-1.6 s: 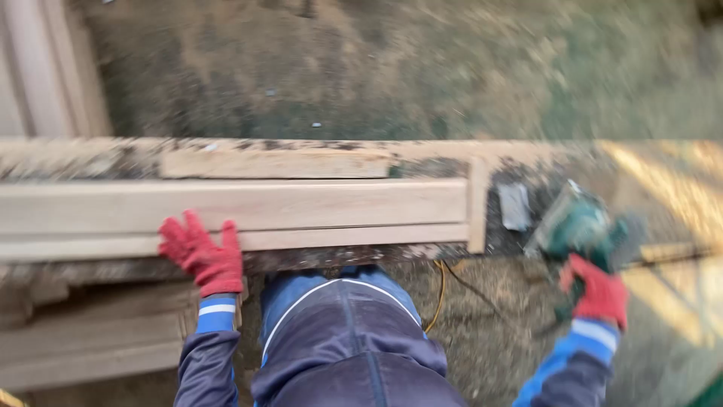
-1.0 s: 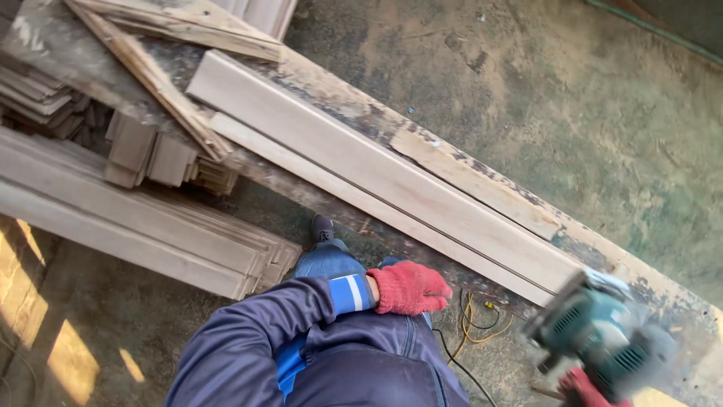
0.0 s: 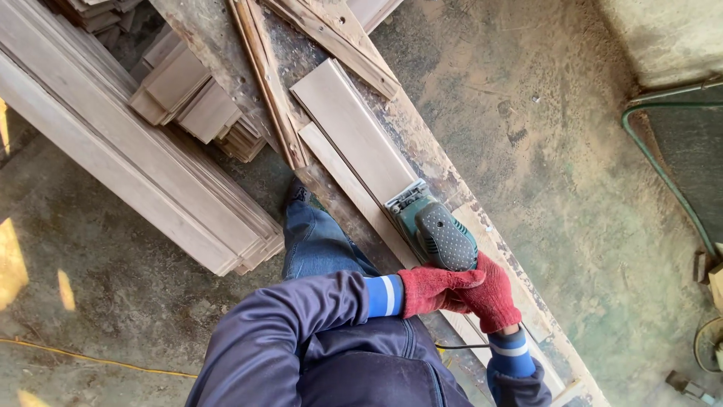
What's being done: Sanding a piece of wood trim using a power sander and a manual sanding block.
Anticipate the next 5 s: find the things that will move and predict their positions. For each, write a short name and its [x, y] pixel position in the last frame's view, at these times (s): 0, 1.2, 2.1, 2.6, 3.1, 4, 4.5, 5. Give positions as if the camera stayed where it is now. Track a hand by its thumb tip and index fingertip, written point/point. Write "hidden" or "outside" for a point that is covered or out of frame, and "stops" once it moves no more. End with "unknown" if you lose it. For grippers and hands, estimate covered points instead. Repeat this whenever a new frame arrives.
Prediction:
teal and grey power sander: [434, 228] [342, 94] [369, 113] [400, 163] [461, 227] [487, 270] [420, 185] [357, 100]
left hand: [480, 276]/[474, 275] [377, 130]/[381, 140] [403, 155]/[401, 165] [434, 209]/[427, 212] [487, 285]/[469, 280] [508, 321]/[494, 326] [451, 238]/[436, 247] [391, 140]/[391, 156]
right hand: [451, 261]/[463, 258] [370, 131]/[377, 133] [386, 144]/[398, 154] [413, 198]/[421, 198] [463, 267]/[468, 271] [475, 318]/[482, 315] [422, 228]/[431, 234] [370, 144]/[387, 152]

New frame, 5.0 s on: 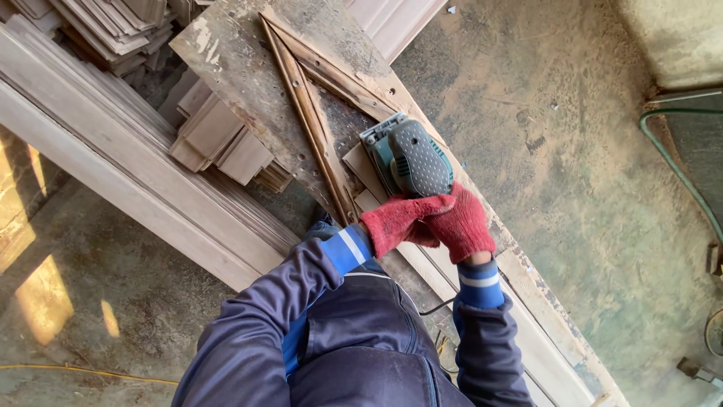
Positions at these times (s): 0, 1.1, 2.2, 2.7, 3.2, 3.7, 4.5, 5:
teal and grey power sander: [409, 158] [444, 225] [513, 327] [459, 296] [394, 251] [367, 222] [468, 287] [536, 367]
left hand: [452, 204]/[445, 211] [490, 267]/[479, 264] [560, 384]/[543, 378] [507, 341]/[490, 328] [436, 294]/[431, 283] [404, 266]/[408, 264] [507, 334]/[497, 330] outside
right hand: [424, 201]/[436, 203] [469, 259]/[471, 256] [527, 366]/[535, 356] [482, 335]/[490, 327] [418, 284]/[428, 276] [395, 254]/[399, 243] [482, 315]/[491, 308] outside/[556, 403]

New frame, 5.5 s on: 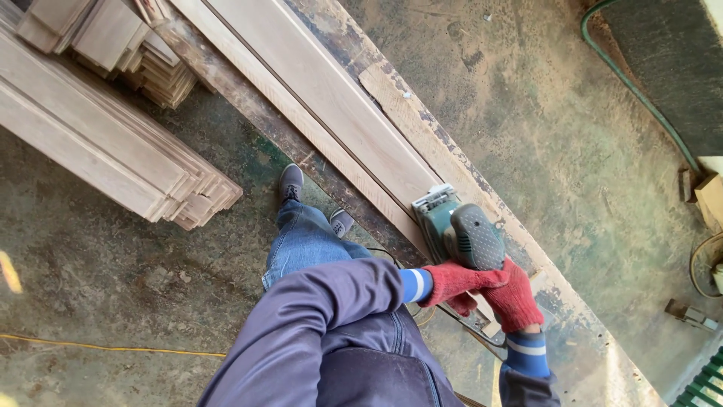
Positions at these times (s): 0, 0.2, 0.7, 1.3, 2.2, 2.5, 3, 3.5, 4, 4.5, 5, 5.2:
teal and grey power sander: [461, 232] [439, 206] [352, 121] [376, 123] [513, 279] [507, 274] [461, 216] [473, 197] [526, 271] [565, 306] [521, 264] [507, 243]
left hand: [505, 281]/[487, 288] [485, 251]/[466, 259] [397, 144]/[391, 165] [416, 153]/[410, 166] [562, 331]/[531, 331] [554, 324]/[528, 324] [513, 254]/[492, 264] [517, 234]/[502, 242] [573, 328]/[539, 325] [592, 363]/[554, 358] [562, 320]/[520, 320] [541, 299]/[502, 301]
right hand: [473, 276]/[483, 275] [452, 244]/[461, 247] [380, 164]/[391, 160] [408, 173]/[414, 172] [532, 325]/[529, 319] [528, 317]/[530, 314] [473, 271]/[483, 248] [477, 231]/[481, 226] [534, 318]/[533, 310] [567, 349]/[561, 353] [519, 304]/[517, 304] [506, 286]/[501, 287]

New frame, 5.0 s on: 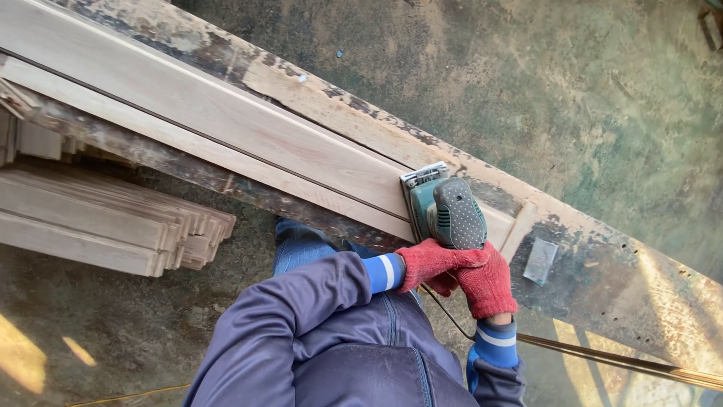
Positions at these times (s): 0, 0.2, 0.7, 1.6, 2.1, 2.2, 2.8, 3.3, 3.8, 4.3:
teal and grey power sander: [445, 209] [412, 195] [357, 165] [520, 239] [516, 240] [502, 231] [377, 182] [333, 169] [439, 207] [510, 234]
left hand: [488, 259]/[461, 270] [447, 247]/[424, 259] [385, 209]/[383, 210] [554, 295]/[521, 299] [574, 286]/[549, 293] [563, 273]/[543, 282] [434, 204]/[432, 216] [364, 182]/[383, 194] [503, 231]/[489, 245] [577, 274]/[552, 278]
right hand: [459, 252]/[466, 251] [426, 241]/[431, 242] [371, 204]/[378, 206] [529, 282]/[523, 284] [547, 278]/[553, 271] [536, 270]/[542, 259] [414, 216]/[423, 202] [364, 190]/[372, 186] [471, 241]/[473, 225] [542, 276]/[546, 261]

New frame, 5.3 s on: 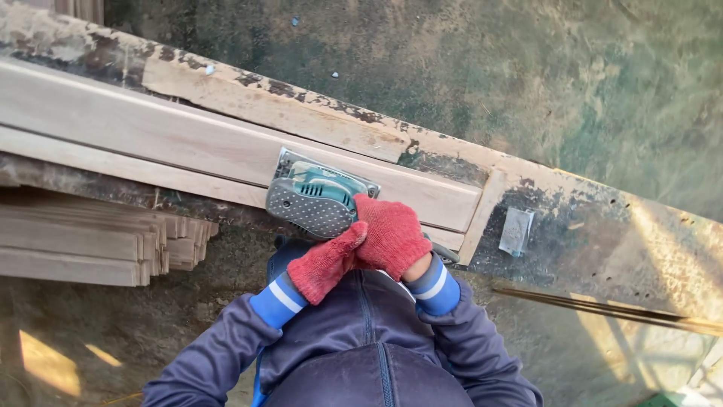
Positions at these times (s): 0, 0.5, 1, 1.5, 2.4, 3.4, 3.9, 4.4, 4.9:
teal and grey power sander: [322, 199] [436, 205] [456, 213] [368, 200] [91, 115] [373, 190] [489, 228] [461, 229] [337, 187]
left hand: [464, 246]/[456, 258] [502, 247]/[493, 254] [520, 261]/[507, 261] [429, 237]/[427, 238] [124, 128]/[175, 136] [427, 226]/[422, 244] [509, 285]/[493, 287] [218, 166]/[149, 146] [217, 168]/[153, 144]
right hand: [431, 244]/[441, 230] [466, 249]/[475, 235] [488, 258]/[498, 241] [388, 228]/[409, 219] [135, 136]/[155, 137] [406, 231]/[411, 219] [496, 270]/[517, 264] [475, 274]/[501, 257] [353, 229]/[382, 206]

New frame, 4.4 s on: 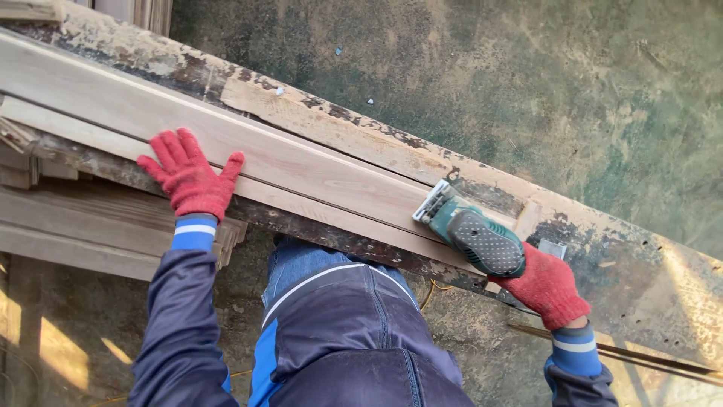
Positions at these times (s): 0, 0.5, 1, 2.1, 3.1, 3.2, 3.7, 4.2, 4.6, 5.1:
teal and grey power sander: [472, 232] [355, 181] [355, 179] [480, 233] [70, 94] [28, 79] outside [4, 60] [151, 101] [377, 188]
left hand: [245, 153]/[183, 130] [243, 155]/[187, 129] [244, 153]/[189, 127] [238, 158]/[182, 128] [6, 119]/outside [9, 120]/outside [9, 122]/outside [23, 108]/outside [97, 78]/[60, 59] [142, 80]/[92, 61]
right hand: [483, 275]/[510, 262] [369, 221]/[397, 202] [364, 221]/[392, 207] [491, 284]/[515, 265] [62, 136]/[126, 120] [24, 120]/[89, 105] outside [9, 99]/[70, 86] [148, 142]/[202, 130] [371, 228]/[412, 219]

